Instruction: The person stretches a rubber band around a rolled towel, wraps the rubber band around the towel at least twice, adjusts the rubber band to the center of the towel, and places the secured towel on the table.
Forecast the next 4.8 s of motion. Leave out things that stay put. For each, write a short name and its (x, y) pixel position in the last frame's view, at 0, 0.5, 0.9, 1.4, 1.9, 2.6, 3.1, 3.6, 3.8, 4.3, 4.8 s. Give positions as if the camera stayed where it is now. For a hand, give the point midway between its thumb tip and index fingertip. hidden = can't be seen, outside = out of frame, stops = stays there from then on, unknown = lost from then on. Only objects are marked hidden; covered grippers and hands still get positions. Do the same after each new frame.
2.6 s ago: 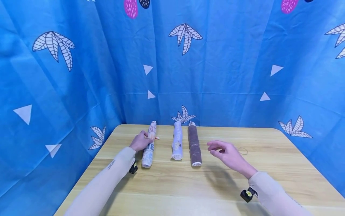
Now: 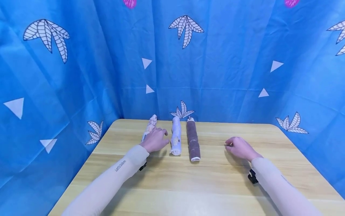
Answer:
rolled lavender towel: (176, 136) (176, 136) (176, 137) (176, 138) (176, 139) (176, 135) (176, 138) (179, 144) (178, 147) (177, 153) (177, 154)
thin tan rubber band: hidden hidden hidden hidden hidden hidden hidden (224, 145) (220, 145) (218, 148) (212, 150)
left hand: (165, 138) (170, 133) (172, 127) (175, 125) (175, 128) (178, 121) (182, 122) (189, 129) (190, 134) (191, 140) (190, 142)
right hand: (224, 146) (224, 146) (224, 146) (225, 147) (226, 148) (225, 148) (224, 144) (220, 142) (218, 143) (212, 143) (209, 148)

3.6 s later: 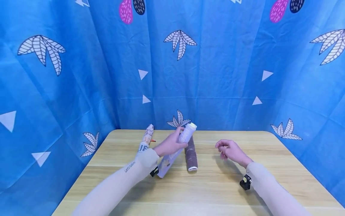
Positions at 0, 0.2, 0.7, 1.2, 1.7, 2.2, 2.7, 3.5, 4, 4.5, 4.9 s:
rolled lavender towel: (175, 152) (175, 156) (174, 161) (173, 162) (173, 162) (174, 163) (174, 164) (179, 169) (179, 170) (179, 171) (175, 167)
thin tan rubber band: (220, 152) (216, 152) (214, 156) (208, 157) (205, 159) (205, 162) (208, 155) (202, 155) (198, 154) (194, 153) (191, 152)
left hand: (185, 136) (186, 141) (187, 147) (186, 149) (186, 150) (186, 152) (187, 153) (195, 162) (193, 161) (191, 160) (184, 150)
right hand: (216, 149) (214, 150) (208, 150) (205, 155) (201, 161) (202, 162) (204, 155) (196, 154) (190, 158) (190, 159) (194, 160)

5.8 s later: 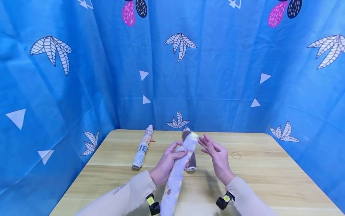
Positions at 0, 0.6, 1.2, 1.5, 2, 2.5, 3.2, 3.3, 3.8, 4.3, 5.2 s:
rolled lavender towel: (177, 172) (178, 169) (177, 166) (182, 163) (183, 161) (184, 163) (184, 164) (183, 164) (180, 168) (184, 162) (183, 167)
left hand: (185, 150) (191, 157) (187, 156) (192, 158) (192, 158) (190, 164) (190, 166) (190, 163) (191, 161) (192, 161) (187, 167)
right hand: (204, 139) (190, 149) (192, 152) (194, 149) (192, 152) (193, 158) (195, 158) (195, 156) (193, 156) (194, 153) (197, 153)

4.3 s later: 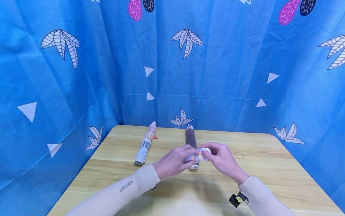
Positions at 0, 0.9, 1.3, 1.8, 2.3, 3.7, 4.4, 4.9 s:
rolled lavender towel: (188, 160) (187, 165) (184, 166) (190, 161) (190, 160) (193, 166) (186, 168) (194, 162)
left hand: (196, 159) (190, 165) (190, 160) (195, 160) (194, 161) (191, 170) (191, 162) (195, 162)

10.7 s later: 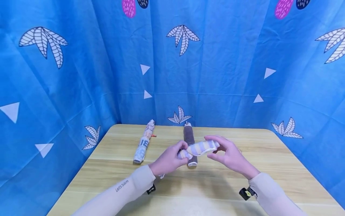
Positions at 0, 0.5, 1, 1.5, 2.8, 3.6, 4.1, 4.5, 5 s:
rolled lavender towel: (188, 154) (190, 156) (192, 156) (192, 157) (192, 157) (189, 156) (190, 158) (192, 160) (193, 157)
thin tan rubber band: (189, 153) (194, 154) hidden hidden (195, 156) (187, 156) (190, 159) (193, 159) hidden
left hand: (187, 156) (191, 158) (193, 160) (189, 164) (192, 162) (185, 162) (188, 158) (191, 164) (191, 164)

